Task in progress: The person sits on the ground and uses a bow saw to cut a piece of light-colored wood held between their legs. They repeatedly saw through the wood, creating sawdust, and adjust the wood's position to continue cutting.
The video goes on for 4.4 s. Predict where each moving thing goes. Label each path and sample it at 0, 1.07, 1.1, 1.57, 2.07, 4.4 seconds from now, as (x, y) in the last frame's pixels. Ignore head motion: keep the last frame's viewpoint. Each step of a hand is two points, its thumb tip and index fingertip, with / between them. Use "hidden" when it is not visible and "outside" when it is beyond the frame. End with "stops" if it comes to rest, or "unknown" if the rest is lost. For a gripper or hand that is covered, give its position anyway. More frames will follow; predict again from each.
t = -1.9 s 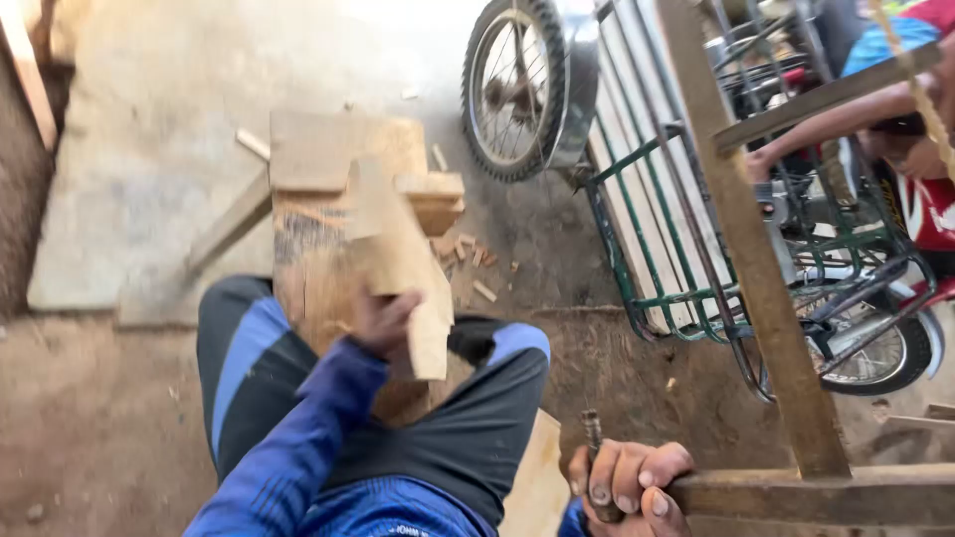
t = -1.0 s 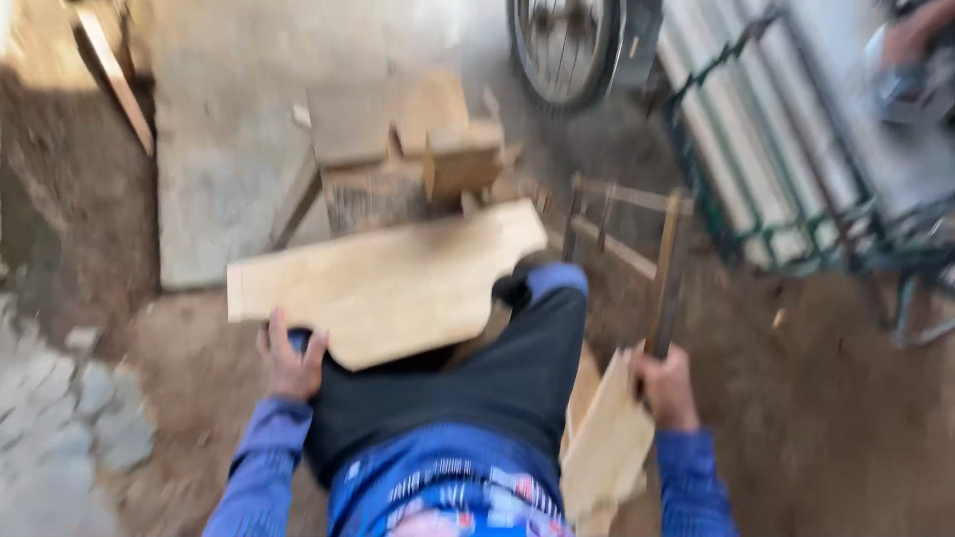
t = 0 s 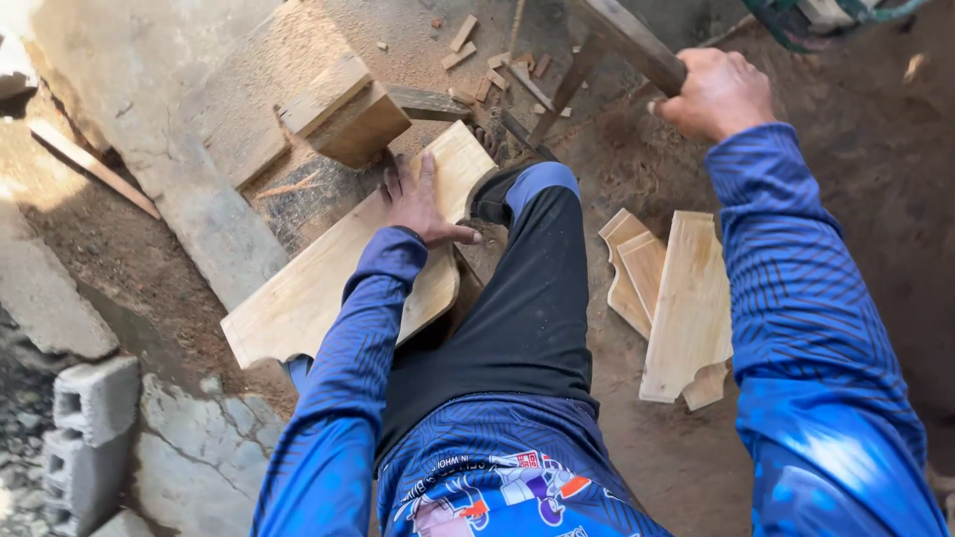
light wooden board with curved edge: (363, 261) (208, 389) (191, 406) (114, 475) outside (92, 374)
wooden bow saw: (575, 75) (615, 40) (621, 30) (643, 49) (645, 59) outside
left hand: (477, 238)/(420, 146) (309, 406)/(92, 346) (295, 421)/(63, 370) (229, 471)/outside (188, 514)/outside (40, 403)/(9, 308)
right hand: (654, 108)/(677, 78) (699, 62)/(734, 45) (705, 57)/(738, 46) (747, 78)/(782, 68) (750, 99)/(794, 73) (726, 16)/(751, 0)

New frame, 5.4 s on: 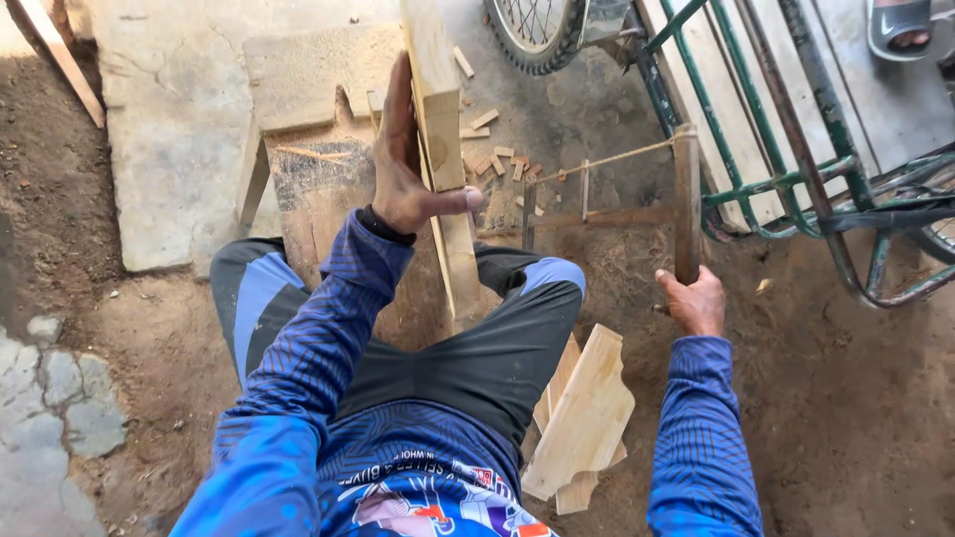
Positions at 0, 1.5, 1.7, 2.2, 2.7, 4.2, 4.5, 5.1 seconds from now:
light wooden board with curved edge: (443, 157) (444, 177) (447, 179) (444, 177) (444, 176) (456, 187) stops
wooden bow saw: (612, 218) (615, 230) (616, 232) (614, 237) (607, 231) (626, 255) (635, 265) (621, 290)
left hand: (478, 202)/(404, 61) (466, 198)/(414, 88) (470, 204)/(417, 93) (466, 200)/(416, 95) (468, 191)/(409, 108) (487, 151)/(447, 75) (483, 162)/(445, 81) (480, 178)/(449, 88)
right hand: (660, 272)/(676, 275) (656, 291)/(671, 298) (656, 292)/(669, 296) (660, 303)/(672, 312) (654, 302)/(662, 310) (649, 327)/(651, 332) (648, 342)/(649, 348) (619, 385)/(623, 397)

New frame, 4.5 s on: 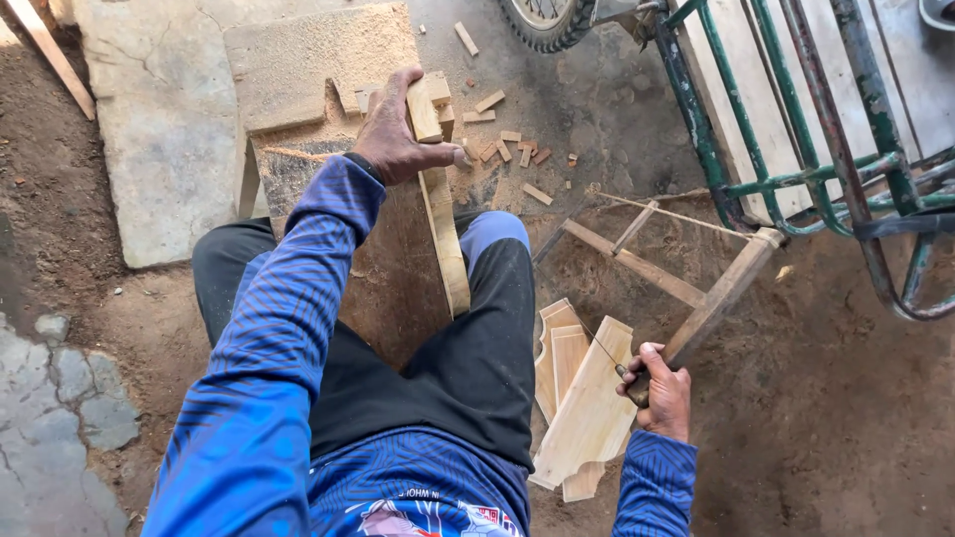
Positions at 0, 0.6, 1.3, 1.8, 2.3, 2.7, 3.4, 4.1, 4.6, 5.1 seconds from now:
wooden bow saw: (634, 263) (619, 290) (697, 199) (644, 178) (630, 177) (619, 183) (620, 186) (613, 193) (596, 158) (569, 146)
left hand: (464, 162)/(419, 70) (461, 180)/(424, 77) (442, 178)/(419, 81) (428, 149)/(415, 83) (428, 153)/(412, 87) (428, 154)/(417, 92) (427, 151)/(419, 91) (424, 149)/(416, 87) (428, 154)/(405, 92) (475, 213)/(409, 168)
right hand: (646, 346)/(647, 351) (614, 391)/(618, 403) (638, 437)/(617, 426) (610, 428)/(595, 415) (595, 425)/(584, 415) (585, 418)/(577, 415) (597, 427)/(587, 421) (582, 438)/(573, 425) (549, 330)/(544, 335) (541, 329)/(527, 326)

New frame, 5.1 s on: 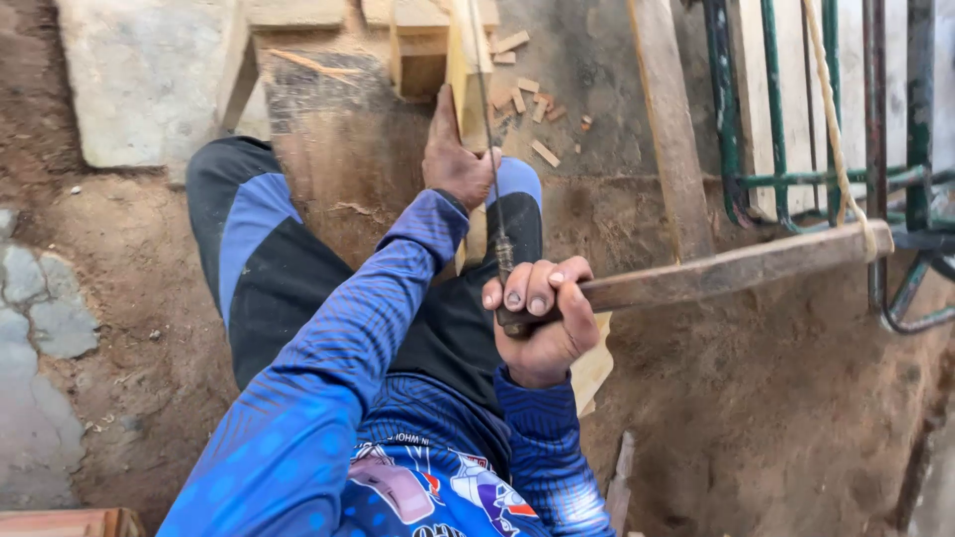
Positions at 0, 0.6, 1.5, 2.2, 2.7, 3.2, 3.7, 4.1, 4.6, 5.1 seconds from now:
light wooden board with curved edge: (472, 112) (480, 115) (481, 114) (480, 113) (480, 112) (480, 114) (485, 114) (486, 120) (493, 117) (492, 128)
wooden bow saw: (660, 90) (681, 129) (673, 133) (671, 125) (657, 39) outside (677, 105) outside (679, 43) (680, 115)
left hand: (503, 153)/(441, 85) (496, 147)/(455, 81) (504, 145)/(448, 81) (498, 144)/(450, 77) (497, 143)/(447, 75) (497, 160)/(450, 72) (501, 159)/(452, 80) (499, 166)/(457, 86) (508, 153)/(460, 71) (508, 161)/(457, 82)
right hand: (579, 289)/(562, 284) (617, 401)/(585, 403) (611, 417)/(584, 414) (615, 397)/(588, 400) (598, 309)/(571, 323) (570, 130)/(550, 140) (621, 397)/(595, 402) (586, 108)/(559, 125) (613, 305)/(591, 329) (614, 324)/(587, 363)

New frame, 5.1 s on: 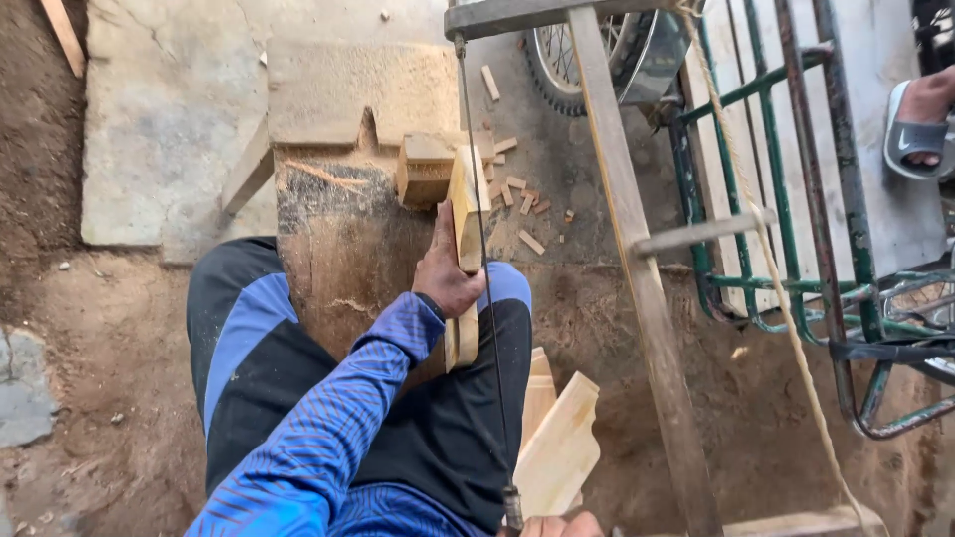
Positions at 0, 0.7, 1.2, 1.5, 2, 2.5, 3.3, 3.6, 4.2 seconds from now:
wooden bow saw: (634, 254) (621, 197) (628, 249) (617, 95) (632, 265) (623, 214) (604, 172) (607, 155) (599, 163)
left hand: (482, 268)/(437, 198) (482, 265)/(435, 194) (484, 268)/(433, 194) (478, 274)/(440, 195) (485, 272)/(433, 198) (478, 265)/(432, 190) (477, 248)/(435, 187) (478, 257)/(438, 190) (472, 247)/(435, 191)
right hand: (584, 441)/(560, 479) (569, 451)/(554, 464) (575, 497)/(557, 511) (541, 265)/(528, 273) (595, 526)/(562, 530) (594, 498)/(562, 504) (567, 390)/(536, 411) (561, 361)/(534, 391) (570, 379)/(551, 408)

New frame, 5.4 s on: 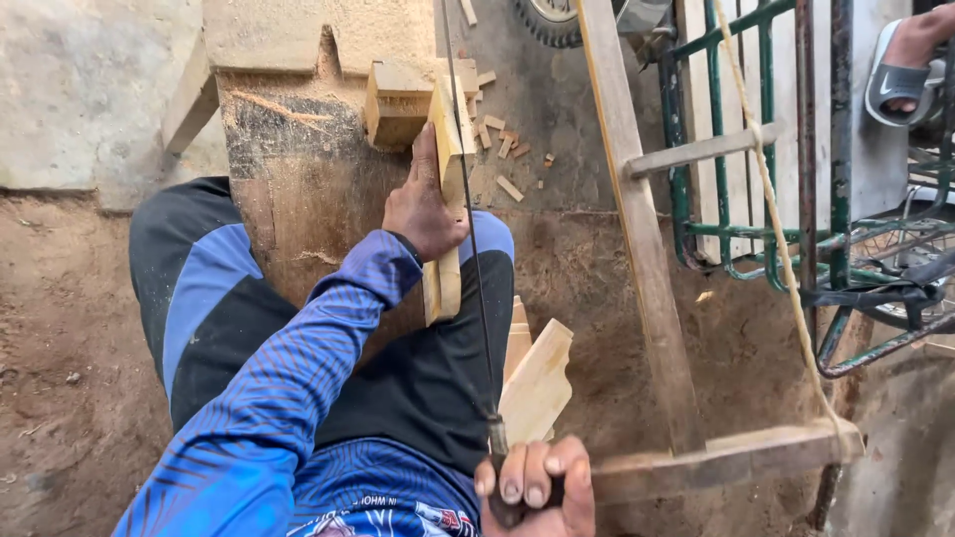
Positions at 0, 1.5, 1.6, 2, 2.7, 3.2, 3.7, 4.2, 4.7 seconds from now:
light wooden board with curved edge: (449, 179) (447, 181) (443, 178) (447, 179) (447, 193) (447, 191) (446, 204) (451, 186) (448, 193)
wooden bow saw: (630, 186) (619, 88) (619, 46) (622, 158) (622, 214) (616, 195) outside outside (611, 76)
left hand: (462, 218)/(418, 120) (462, 224)/(413, 130) (459, 222)/(413, 129) (464, 225)/(414, 125) (466, 233)/(414, 141) (463, 230)/(413, 136) (467, 249)/(415, 155) (462, 229)/(422, 148) (468, 226)/(414, 139)
right hand: (589, 452)/(557, 458) (533, 292)/(515, 322) (535, 244)/(512, 269) (551, 405)/(533, 420) (556, 459)/(536, 467) (556, 395)/(535, 421) (530, 233)/(514, 243) (530, 236)/(520, 249) (537, 335)/(530, 341)

